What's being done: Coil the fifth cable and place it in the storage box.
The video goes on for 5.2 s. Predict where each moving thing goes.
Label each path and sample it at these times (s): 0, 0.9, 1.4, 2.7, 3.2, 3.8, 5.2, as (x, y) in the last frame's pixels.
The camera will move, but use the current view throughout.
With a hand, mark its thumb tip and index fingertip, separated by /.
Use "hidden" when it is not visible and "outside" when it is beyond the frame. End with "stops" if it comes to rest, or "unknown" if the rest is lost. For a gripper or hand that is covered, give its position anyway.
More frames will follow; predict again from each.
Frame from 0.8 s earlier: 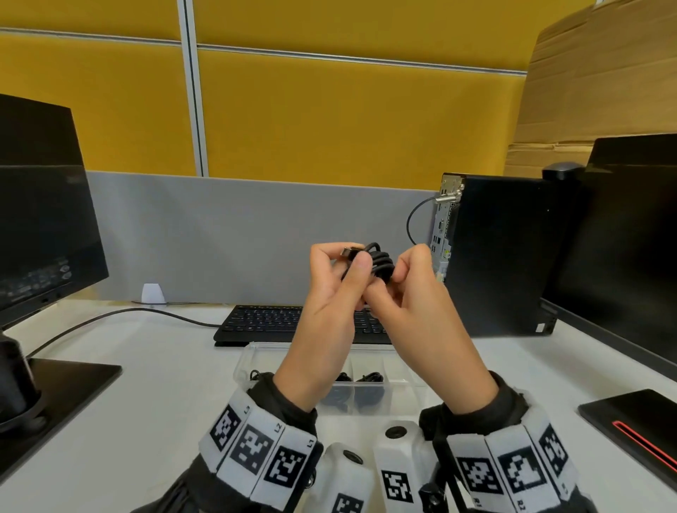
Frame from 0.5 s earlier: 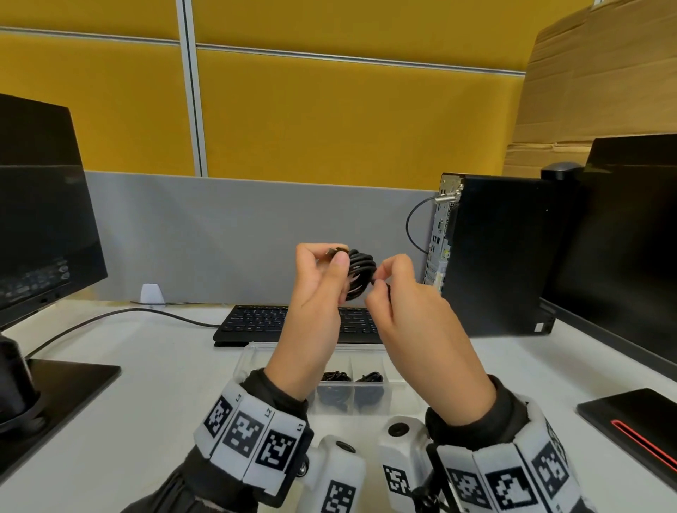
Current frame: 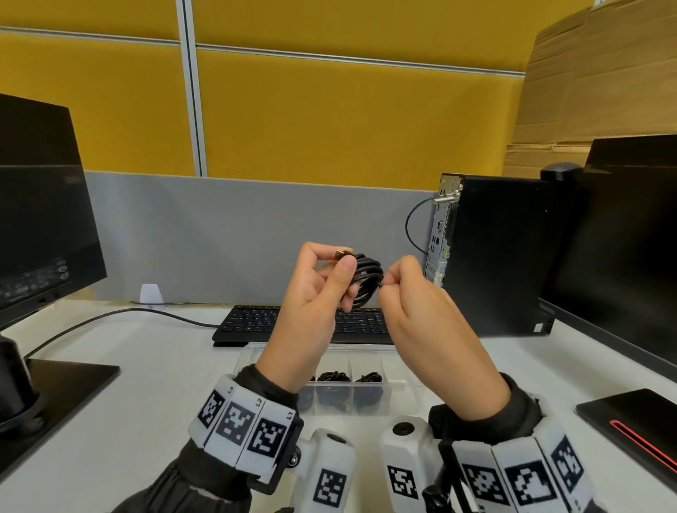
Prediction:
coiled black cable: (364, 279) (363, 265) (353, 258) (346, 276) (381, 311) (401, 368) (404, 389)
left hand: (351, 260)/(354, 257) (360, 267)/(381, 246) (359, 254)/(365, 239) (343, 254)/(349, 257) (372, 305)/(372, 298) (376, 374)/(387, 372) (387, 394)/(391, 378)
right hand: (380, 279)/(379, 291) (371, 270)/(372, 288) (376, 271)/(350, 265) (357, 274)/(345, 263) (390, 303)/(383, 310) (400, 359)/(401, 361) (403, 368)/(401, 364)

